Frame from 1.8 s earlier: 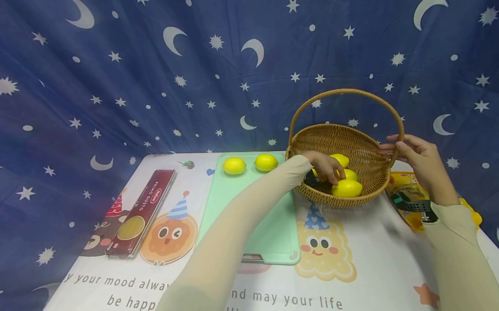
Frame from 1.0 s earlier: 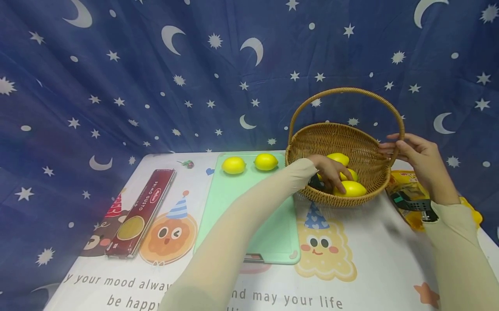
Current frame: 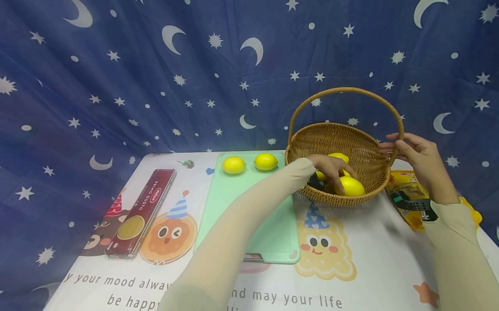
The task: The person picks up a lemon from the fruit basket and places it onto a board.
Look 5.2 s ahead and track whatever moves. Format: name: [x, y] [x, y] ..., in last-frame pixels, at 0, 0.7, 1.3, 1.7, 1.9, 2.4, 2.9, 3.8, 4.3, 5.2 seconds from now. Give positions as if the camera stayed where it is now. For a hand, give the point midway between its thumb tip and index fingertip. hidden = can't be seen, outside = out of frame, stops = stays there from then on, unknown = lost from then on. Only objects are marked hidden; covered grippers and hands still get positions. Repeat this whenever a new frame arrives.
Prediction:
yellow lemon: [351, 187] [343, 172] [318, 158] [297, 155] [288, 152] [268, 165] [251, 177] [243, 180] [243, 181] [246, 174]
left hand: [350, 185] [344, 169] [319, 157] [298, 154] [288, 151] [267, 164] [251, 175] [244, 179] [242, 179] [243, 172]

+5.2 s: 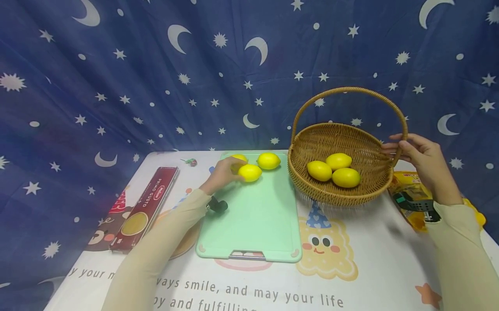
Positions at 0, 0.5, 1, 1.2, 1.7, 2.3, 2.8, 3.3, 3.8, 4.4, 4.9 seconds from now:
left hand: [246, 171] [245, 171] [249, 172] [251, 170] [251, 170] [250, 167] [267, 156] [310, 149] [337, 152] [344, 168] [341, 173]

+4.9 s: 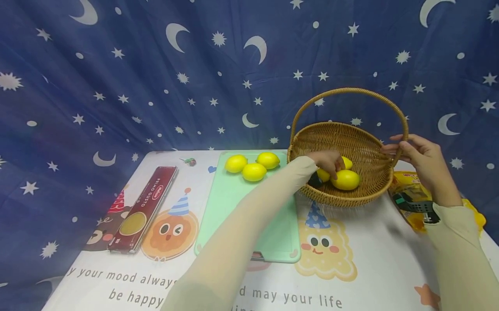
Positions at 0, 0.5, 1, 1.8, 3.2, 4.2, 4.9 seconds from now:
yellow lemon: [345, 180] [345, 187] [348, 189] [354, 188] [320, 153] [241, 165] [230, 181]
left hand: [341, 173] [340, 179] [343, 185] [354, 184] [320, 149] [241, 163] [228, 179]

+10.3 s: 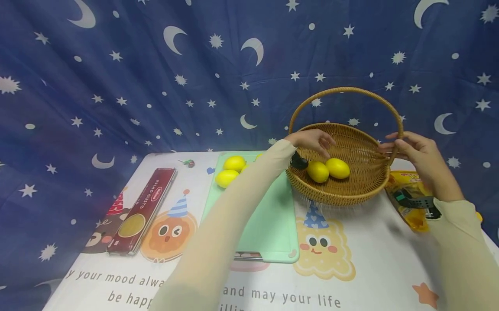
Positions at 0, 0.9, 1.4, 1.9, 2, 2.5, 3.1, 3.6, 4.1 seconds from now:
yellow lemon: [317, 171] [317, 171] [319, 172] [328, 180] [328, 180] [332, 181] [351, 153] [326, 150] [298, 152]
left hand: [332, 151] [325, 160] [321, 167] [330, 175] [331, 176] [335, 178] [351, 152] [326, 147] [297, 150]
right hand: [388, 139] [390, 129] stops

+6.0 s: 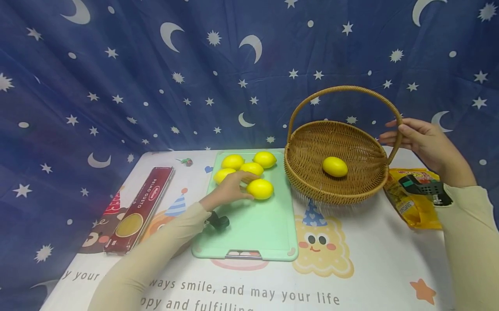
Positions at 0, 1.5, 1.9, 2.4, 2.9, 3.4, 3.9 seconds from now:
yellow lemon: [260, 189] [255, 180] stops
yellow lemon: [335, 167] [335, 167] [335, 167] [337, 167] [336, 173] [334, 182] [334, 180]
left hand: [256, 187] [323, 145] [333, 145] [336, 160] [335, 167] [334, 178] [335, 177]

